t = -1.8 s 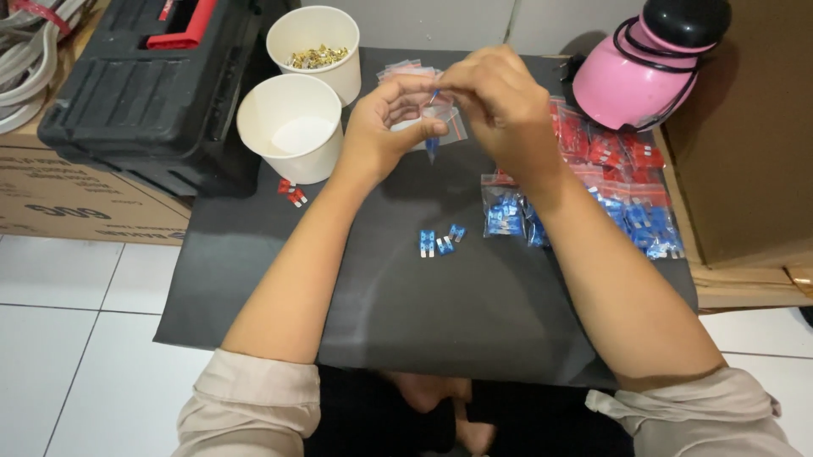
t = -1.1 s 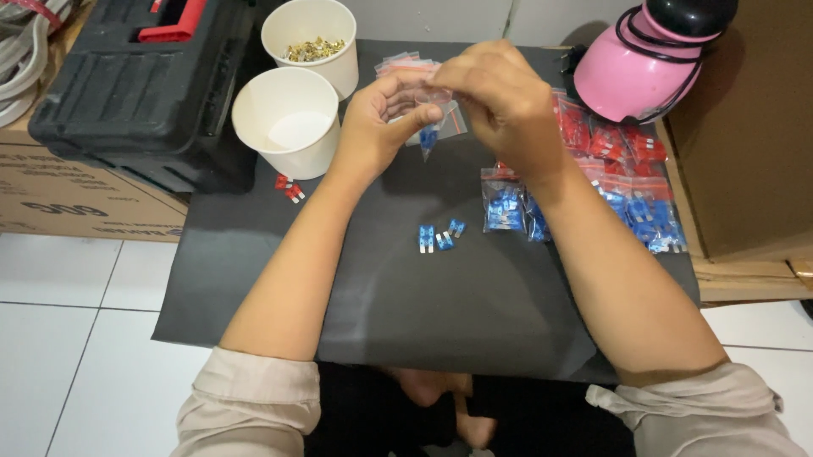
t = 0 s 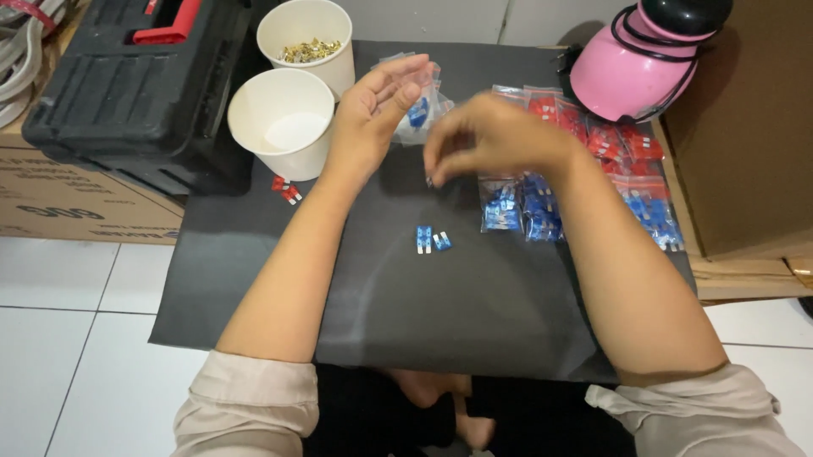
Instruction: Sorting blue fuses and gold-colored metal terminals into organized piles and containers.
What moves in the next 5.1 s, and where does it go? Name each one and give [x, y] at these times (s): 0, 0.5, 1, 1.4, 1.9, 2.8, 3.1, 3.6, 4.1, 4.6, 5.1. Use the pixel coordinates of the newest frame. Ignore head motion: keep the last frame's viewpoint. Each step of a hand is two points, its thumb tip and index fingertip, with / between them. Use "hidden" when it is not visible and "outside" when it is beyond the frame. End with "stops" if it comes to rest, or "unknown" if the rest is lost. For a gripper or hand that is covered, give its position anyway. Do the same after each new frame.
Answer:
clear zip bag of blue fuses: [418, 102] [425, 113] [408, 99] [418, 109] [421, 104] [414, 100] [416, 106] [417, 113] [424, 119] [413, 107] [408, 111]
blue blade fuse: [431, 180] [430, 72] hidden hidden hidden hidden hidden hidden hidden hidden hidden
blue blade fuse: [423, 232] [423, 232] [423, 232] [422, 233] [413, 207] hidden hidden hidden hidden hidden hidden
blue blade fuse: [441, 241] [441, 241] [441, 241] [441, 241] [441, 241] [441, 241] [442, 235] [414, 147] [426, 85] hidden hidden
blue blade fuse: [423, 245] [423, 245] [423, 245] [423, 245] [423, 245] [423, 245] [423, 245] [423, 245] [423, 245] [423, 245] [407, 130]
left hand: [417, 87]/[425, 61] [436, 109]/[435, 73] [387, 66]/[406, 40] [432, 111]/[431, 74] [428, 103]/[426, 71] [418, 93]/[423, 71] [420, 93]/[425, 72] [428, 104]/[424, 81] [437, 116]/[424, 87] [416, 88]/[420, 78] [416, 93]/[421, 78]
right hand: [431, 183]/[430, 177] [441, 80]/[427, 81] [438, 96]/[437, 109] [426, 245]/[413, 234] [416, 216]/[415, 201] [435, 227]/[430, 208] [447, 252]/[437, 232] [414, 145]/[412, 145] [436, 76]/[429, 75] [422, 257]/[400, 230] [400, 133]/[417, 122]

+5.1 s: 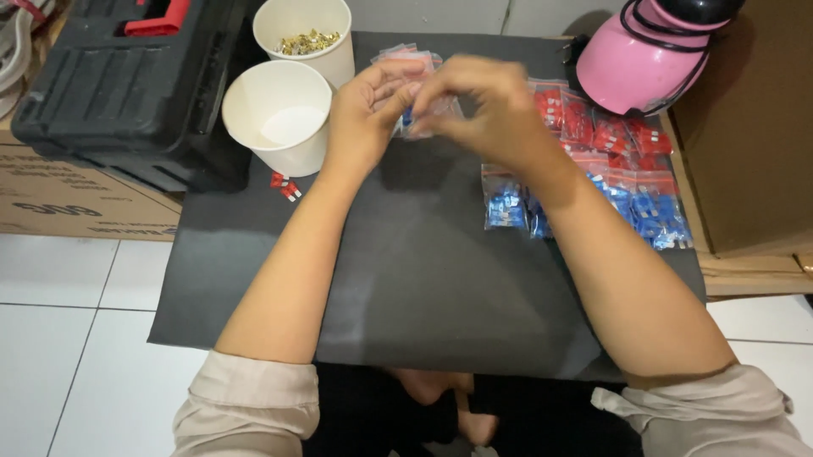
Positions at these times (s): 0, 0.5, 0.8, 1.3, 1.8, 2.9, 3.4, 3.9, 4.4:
clear zip bag of blue fuses: [410, 104] [422, 110] [416, 102] [429, 68] [427, 73] [428, 91] [429, 101] [422, 112] [425, 110]
left hand: [419, 86]/[423, 70] [434, 104]/[434, 78] [403, 72]/[426, 65] [426, 94]/[420, 64] [423, 87]/[422, 73] [438, 94]/[424, 60] [426, 83]/[427, 69] [422, 89]/[419, 93] [416, 83]/[422, 89]
right hand: [402, 127]/[420, 116] [437, 77]/[423, 77] [444, 66]/[434, 28] [439, 68]/[462, 15] [420, 89]/[443, 40] [433, 83]/[450, 29] [436, 70]/[442, 34] [430, 86]/[434, 54] [448, 77]/[451, 69]

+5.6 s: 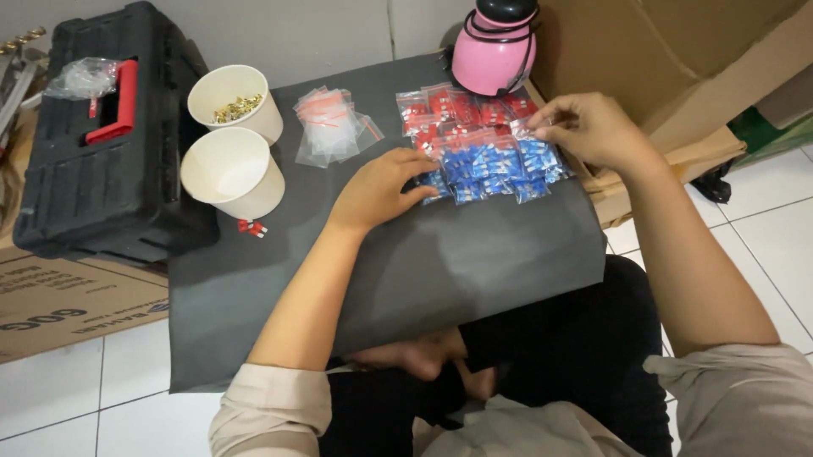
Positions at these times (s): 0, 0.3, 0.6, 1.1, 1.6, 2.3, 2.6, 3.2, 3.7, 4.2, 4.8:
empty white paper cup: [231, 173] [231, 173] [231, 173] [231, 173] [231, 173] [231, 173] [231, 173] [231, 173] [231, 173] [223, 171] [172, 173]
white paper cup of metal terminals: [235, 104] [235, 104] [235, 104] [235, 104] [235, 104] [235, 104] [235, 104] [235, 104] [235, 104] [251, 90] [350, 154]
pile of gold-colored metal terminals: [236, 109] [236, 109] [236, 109] [236, 109] [236, 109] [236, 109] [236, 109] [236, 109] [236, 109] [247, 98] [346, 157]
left hand: [435, 193]/[433, 171] [439, 189]/[439, 162] [442, 187]/[444, 166] [366, 211]/[371, 199] [384, 251]/[371, 216] [375, 245]/[361, 212] [373, 236]/[359, 205] [383, 250]/[361, 216] [290, 222]/[239, 194] [246, 207]/[221, 182] [233, 267]/[200, 252]
right hand: [537, 137]/[533, 122] [534, 135]/[531, 123] [529, 161]/[522, 142] [389, 229]/[373, 213] [385, 244]/[371, 217] [385, 248]/[369, 218] [384, 248]/[370, 221] [361, 210]/[367, 204] [258, 93]/[279, 79] [270, 84]/[278, 81] [381, 156]/[367, 134]

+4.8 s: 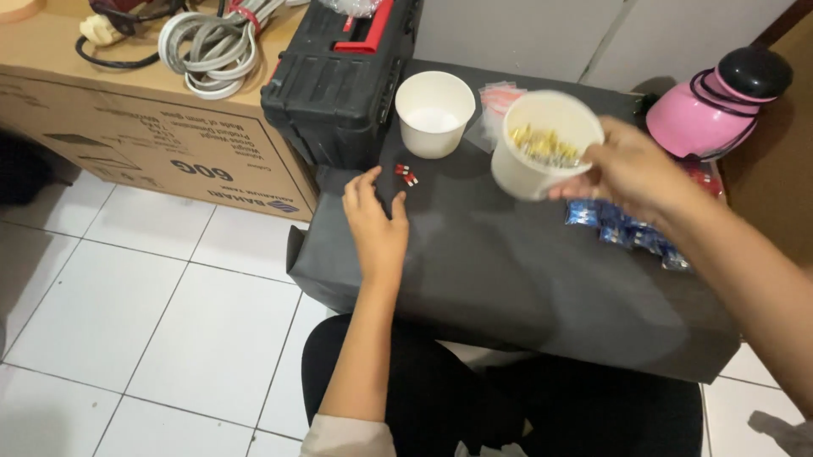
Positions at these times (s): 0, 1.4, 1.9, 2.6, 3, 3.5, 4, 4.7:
white paper cup of metal terminals: [545, 145] [416, 163] [423, 163] [421, 159] [423, 152] stops
pile of gold-colored metal terminals: [545, 146] [417, 165] [420, 163] [422, 158] [423, 154] [423, 162] [418, 177] [419, 188]
left hand: [397, 195]/[380, 170] [390, 179]/[385, 167] [394, 184]/[381, 159] [405, 199]/[371, 154] [432, 218]/[378, 155] [407, 215]/[378, 156] [432, 223]/[373, 160] [432, 226]/[373, 160]
right hand: [577, 159]/[566, 134] [443, 164]/[437, 139] [448, 172]/[447, 129] [447, 174]/[456, 120] [447, 172]/[455, 118] [452, 172]/[457, 121] [449, 177]/[456, 127] [451, 179]/[459, 129]

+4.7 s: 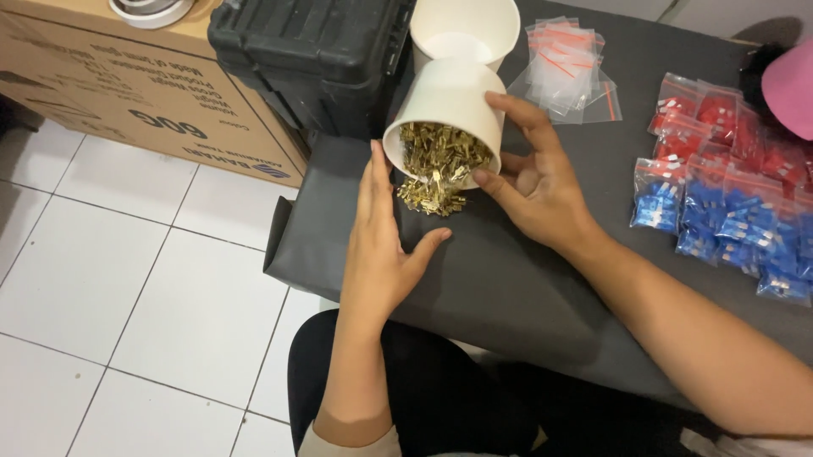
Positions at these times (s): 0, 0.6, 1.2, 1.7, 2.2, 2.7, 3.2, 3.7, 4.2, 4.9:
white paper cup of metal terminals: [446, 124] [448, 123] [450, 121] [452, 125] [460, 116] [468, 111] [469, 116] [477, 112] [511, 120] [494, 101]
pile of gold-colored metal terminals: [434, 184] [435, 189] [436, 191] [445, 197] stops
left hand: [449, 231]/[369, 138] [451, 234]/[379, 136] [456, 234]/[383, 138] [470, 225]/[383, 147] [462, 224]/[384, 146] [461, 224]/[403, 152] [460, 224]/[412, 162] [458, 222]/[412, 153] [459, 223]/[422, 166] [457, 226]/[406, 154]
right hand: [478, 166]/[497, 95] [482, 163]/[498, 92] [484, 163]/[501, 93] [484, 167]/[495, 106] [492, 163]/[515, 95] [500, 160]/[530, 86] [504, 165]/[533, 87] [514, 156]/[543, 80] [570, 107]/[549, 102] [542, 109]/[531, 103]

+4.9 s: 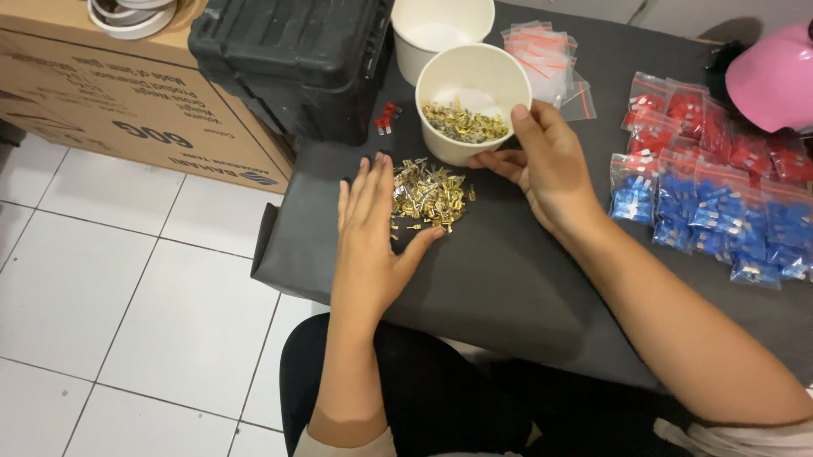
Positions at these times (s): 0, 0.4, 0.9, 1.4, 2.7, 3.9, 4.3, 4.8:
white paper cup of metal terminals: [473, 104] [450, 93] [444, 86] stops
small gold-colored metal terminal: hidden hidden hidden hidden [504, 230] [559, 208] [564, 210] [575, 196]
small gold-colored metal terminal: hidden hidden [414, 227] [412, 229] [523, 231] [578, 216] [583, 213] [593, 197]
left hand: [441, 226]/[388, 158] [440, 235]/[403, 165] [390, 247]/[376, 230] [410, 243]/[382, 248] [510, 246]/[501, 232] [554, 239]/[561, 215] [561, 218]/[561, 206] [572, 195]/[577, 189]
right hand: [518, 110]/[508, 105] [495, 109]/[483, 98] [489, 113]/[489, 81] [418, 233]/[414, 225] [531, 226]/[521, 209] [580, 221]/[579, 205] [578, 213]/[580, 207] [598, 204]/[596, 194]

